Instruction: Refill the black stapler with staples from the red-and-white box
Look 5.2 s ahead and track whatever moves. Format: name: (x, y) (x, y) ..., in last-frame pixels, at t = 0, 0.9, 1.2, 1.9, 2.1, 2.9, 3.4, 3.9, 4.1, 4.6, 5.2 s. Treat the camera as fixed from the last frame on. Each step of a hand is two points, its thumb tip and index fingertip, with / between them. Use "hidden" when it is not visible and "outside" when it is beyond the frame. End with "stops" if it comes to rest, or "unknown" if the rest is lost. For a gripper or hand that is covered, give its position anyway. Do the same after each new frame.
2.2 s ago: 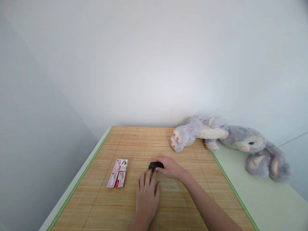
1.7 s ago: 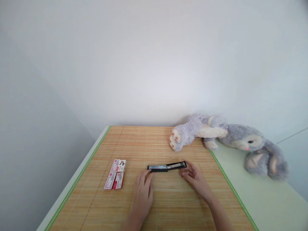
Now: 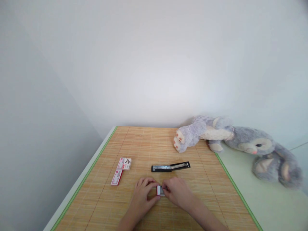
black stapler: (170, 167) (170, 167) (170, 167) (170, 167) (170, 167) (172, 175) stops
red-and-white staple box: (160, 191) (162, 192) (163, 191) (169, 192) stops
silver strip of staples: hidden (164, 190) (170, 188) (174, 189) (164, 185) (160, 178) (162, 176) stops
left hand: (159, 198)/(161, 186) (161, 199)/(162, 188) (161, 199)/(162, 186) (155, 179)/(155, 173) (157, 175)/(156, 167) (160, 183)/(160, 175) (158, 179)/(158, 178) (159, 179)/(160, 178) (159, 180)/(160, 179) (159, 179)/(161, 178) (160, 180)/(160, 175)
right hand: (166, 189)/(165, 191) (167, 193)/(165, 191) (173, 191)/(171, 189) (172, 194)/(169, 187) (168, 186)/(165, 185) (165, 177)/(163, 179) (168, 176)/(167, 180) (167, 175)/(167, 180) (167, 174)/(167, 179) (166, 173)/(166, 179) (168, 171)/(168, 178)

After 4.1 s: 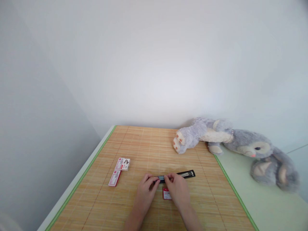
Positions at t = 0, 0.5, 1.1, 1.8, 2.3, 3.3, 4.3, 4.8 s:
black stapler: (173, 176) (174, 176) (174, 176) (173, 176) (173, 176) (173, 177) (178, 174) (182, 186)
red-and-white staple box: (167, 194) (167, 194) (167, 194) (167, 194) (167, 194) (167, 194) (167, 194) (163, 186)
left hand: (158, 181)/(160, 180) (158, 181)/(160, 180) (159, 182)/(160, 176) (161, 182)/(161, 179) (161, 182)/(160, 179) (156, 186)/(157, 178) (157, 192)/(170, 184) (158, 196)/(163, 175)
right hand: (167, 176)/(166, 181) (166, 175)/(165, 181) (167, 173)/(167, 179) (164, 175)/(164, 182) (165, 175)/(165, 182) (186, 184)/(185, 183) (179, 178)/(180, 175) (179, 181)/(180, 182)

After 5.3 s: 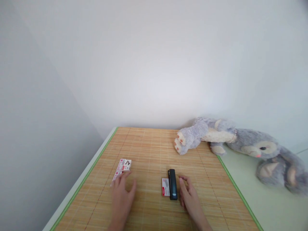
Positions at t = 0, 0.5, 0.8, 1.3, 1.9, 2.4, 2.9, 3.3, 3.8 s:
white box with pink-bordered label: (116, 176) (156, 183) (164, 184) (167, 189) (166, 189) (166, 189) hidden hidden hidden
white box with pink-bordered label: (121, 165) (121, 165) (121, 165) (121, 165) (121, 165) (161, 189) (166, 189) stops
small white box with black picture: (128, 165) (128, 165) (128, 165) (128, 165) (128, 165) (128, 165) (128, 164) (156, 168) (164, 173)
left hand: (134, 180)/(131, 171) (158, 189)/(152, 175) (167, 196)/(164, 174) (175, 208)/(170, 184) (120, 170)/(123, 159) (158, 202)/(166, 180) (132, 164)/(132, 159) (156, 164)/(154, 164) (162, 172)/(159, 166)
right hand: (180, 179)/(178, 178) (179, 182)/(176, 178) (179, 183)/(175, 178) (174, 188)/(174, 178) (178, 186)/(177, 176) (177, 185)/(173, 182) (175, 194)/(178, 180) (171, 202)/(173, 178) (172, 203)/(174, 176)

